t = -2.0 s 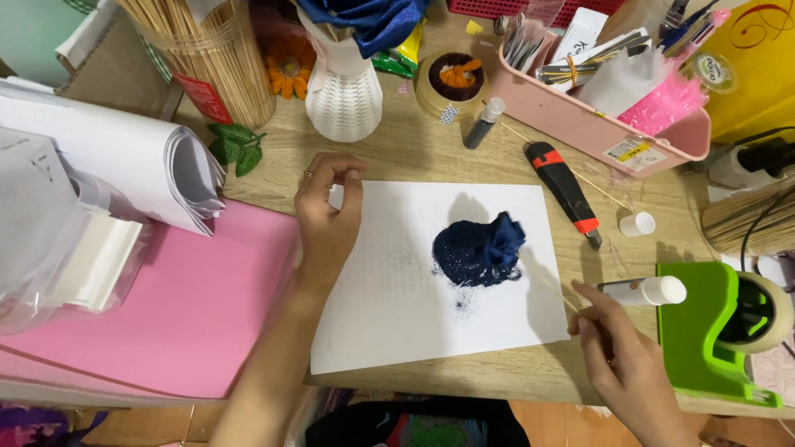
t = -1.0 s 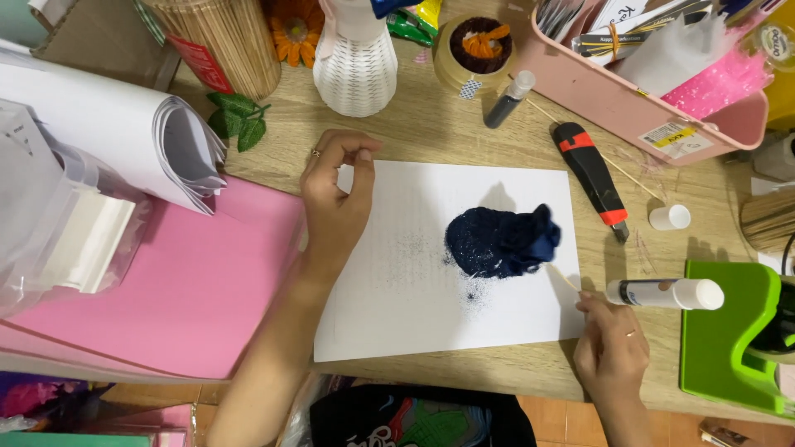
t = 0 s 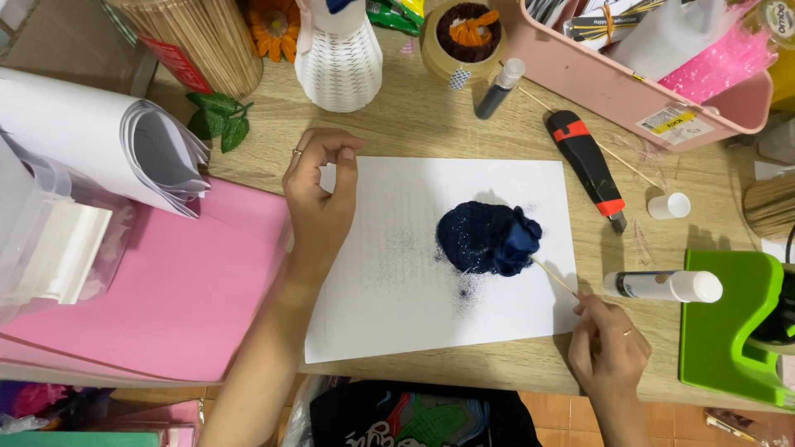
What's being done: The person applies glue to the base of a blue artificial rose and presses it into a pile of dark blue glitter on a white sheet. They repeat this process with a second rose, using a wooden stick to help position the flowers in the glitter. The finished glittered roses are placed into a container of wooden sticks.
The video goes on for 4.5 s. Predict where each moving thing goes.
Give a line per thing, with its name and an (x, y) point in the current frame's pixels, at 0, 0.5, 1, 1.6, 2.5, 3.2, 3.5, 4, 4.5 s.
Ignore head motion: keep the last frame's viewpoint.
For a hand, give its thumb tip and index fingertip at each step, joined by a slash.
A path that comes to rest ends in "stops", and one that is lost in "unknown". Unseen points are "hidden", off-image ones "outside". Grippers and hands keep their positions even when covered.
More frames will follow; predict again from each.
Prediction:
blue satin rose on a wooden stick: (515, 241) (511, 243) (509, 245) (511, 246) (613, 279) (629, 226) (626, 207) (646, 153) (632, 116)
left hand: (344, 150)/(359, 148) (345, 150)/(360, 150) (346, 149)/(361, 149) (345, 150)/(362, 148) (348, 152)/(365, 151) stops
right hand: (601, 312)/(582, 297) (597, 311)/(582, 294) (591, 313)/(588, 302) (592, 309)/(583, 300) (638, 311)/(626, 346) (618, 176)/(616, 178) (604, 169)/(597, 168) (589, 178)/(576, 173) (599, 187)/(594, 175)

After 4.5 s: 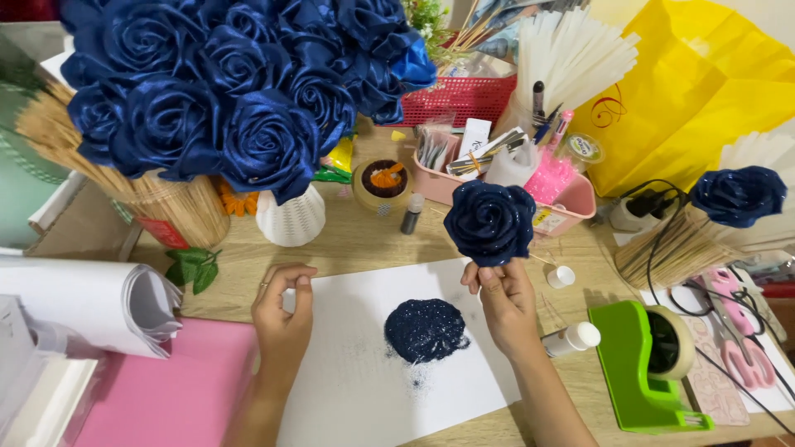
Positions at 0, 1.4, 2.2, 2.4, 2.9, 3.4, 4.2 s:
blue satin rose on a wooden stick: (491, 222) outside (768, 220) (773, 212) outside outside outside
left hand: (301, 280)/(315, 275) (284, 274)/(290, 273) stops
right hand: (486, 272)/(481, 264) (783, 267)/(776, 315) (746, 247)/(732, 275) (741, 236)/(729, 254) (742, 231)/(744, 224) (753, 230)/(751, 229) (746, 238)/(745, 240)

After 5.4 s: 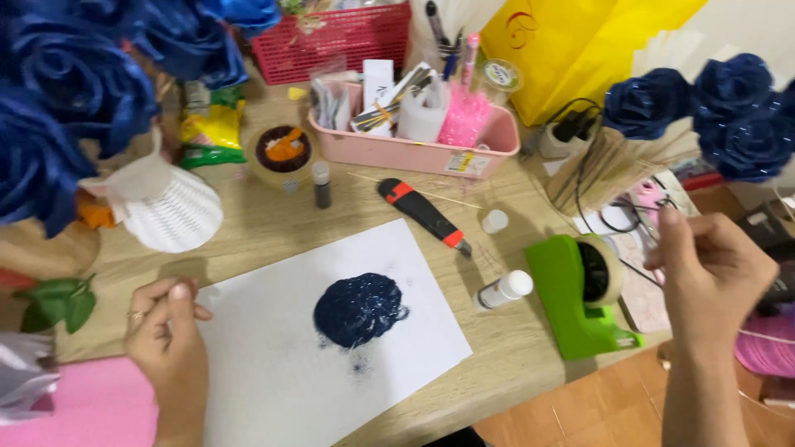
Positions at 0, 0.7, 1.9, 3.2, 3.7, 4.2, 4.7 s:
blue satin rose on a wooden stick: (35, 159) (35, 159) (35, 159) (124, 91) (215, 177) (340, 188) (369, 310)
left hand: (178, 288)/(209, 310) (168, 292)/(164, 344) (174, 294)/(189, 329) (142, 296)/(146, 352) (146, 293)/(153, 347) (132, 303)/(159, 317) (373, 395)/(355, 310)
right hand: (670, 207)/(662, 242) (418, 315)/(458, 354) (440, 343)/(429, 337) (132, 160)/(144, 160) (108, 163)/(155, 199) (300, 354)/(300, 352) (370, 410)/(395, 422)

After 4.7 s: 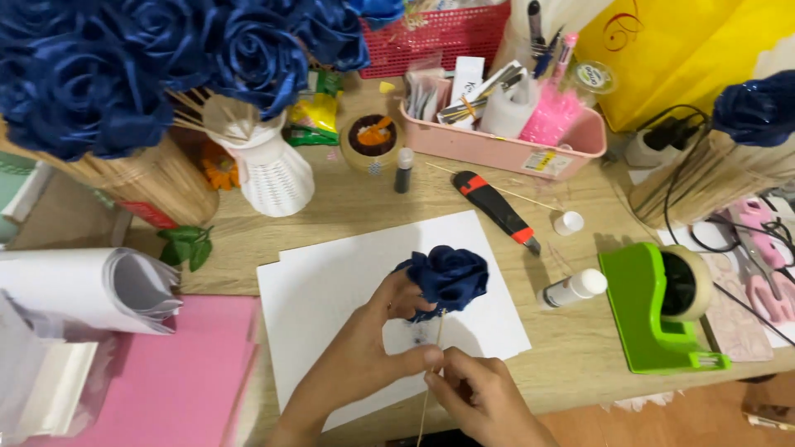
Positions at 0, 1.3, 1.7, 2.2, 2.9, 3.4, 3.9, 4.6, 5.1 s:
blue satin rose on a wooden stick: (445, 278) (411, 376) (441, 390) (456, 396) (454, 403) (467, 415) stops
blue and white glue stick: (571, 289) (575, 289) (558, 327) (498, 330) (506, 386) (507, 361) (505, 403) (508, 413) (546, 400)
left hand: (442, 354)/(429, 279) (444, 423)/(434, 346) (474, 439)/(462, 354) (490, 436)/(465, 368) (493, 434)/(468, 377) outside/(473, 388) (497, 446)/(474, 383) outside/(483, 384) outside/(474, 395)
right hand: (430, 377)/(453, 392) (577, 283)/(561, 286) (563, 340)/(536, 319) (486, 336)/(507, 281) (484, 412)/(511, 346) (487, 377)/(520, 326) (493, 436)/(509, 368) outside/(507, 385) (537, 428)/(558, 366)

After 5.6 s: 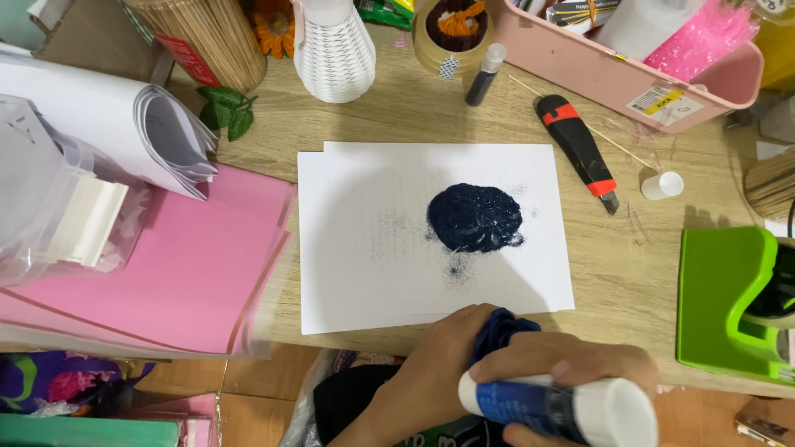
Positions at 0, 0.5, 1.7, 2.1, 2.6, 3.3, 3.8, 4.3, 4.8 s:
blue satin rose on a wooden stick: (502, 333) (500, 330) (506, 341) (505, 345) (491, 347) (495, 388) (491, 392) (492, 380) (493, 369)
blue and white glue stick: (556, 407) (541, 409) (666, 401) (593, 409) (563, 403) (561, 361) (552, 372) (534, 385) (537, 385)
left hand: (515, 369)/(508, 335) (513, 367)/(507, 329) (528, 385)/(498, 320) (532, 387)/(506, 323) (527, 408)/(513, 343) (530, 411)/(527, 351) (531, 410)/(521, 347) (527, 386)/(530, 349) (527, 382)/(532, 342)
right hand: (501, 433)/(562, 370) (484, 418)/(556, 382) (606, 409)/(667, 363) (534, 411)/(600, 381) (505, 412)/(570, 362) (504, 380)/(567, 323) (498, 394)/(555, 341) (481, 405)/(514, 345) (483, 405)/(525, 347)

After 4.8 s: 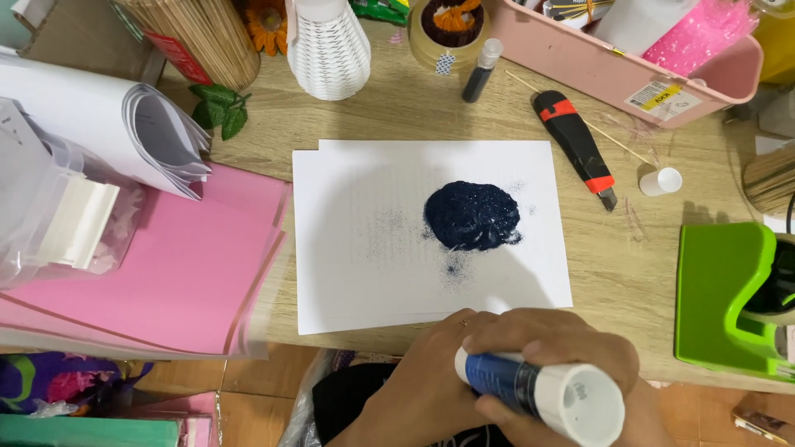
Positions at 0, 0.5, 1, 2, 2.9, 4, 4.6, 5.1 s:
blue satin rose on a wooden stick: (493, 370) (493, 359) (507, 384) (485, 364) (487, 366) (496, 374) (501, 369) (501, 365)
blue and white glue stick: (537, 389) (568, 416) (604, 326) (649, 363) (617, 358) (672, 372) (652, 425) (630, 405)
left hand: (527, 383)/(532, 343) (520, 400)/(508, 341) (534, 421)/(520, 359) (518, 400)/(499, 344) (523, 403)/(504, 340) (522, 413)/(507, 342) stops
right hand: (482, 408)/(525, 350) (513, 423)/(572, 388) (551, 339)/(626, 292) (601, 370)/(679, 336) (569, 366)/(638, 329) (616, 374)/(704, 345) (603, 445)/(684, 402) (573, 406)/(659, 372)

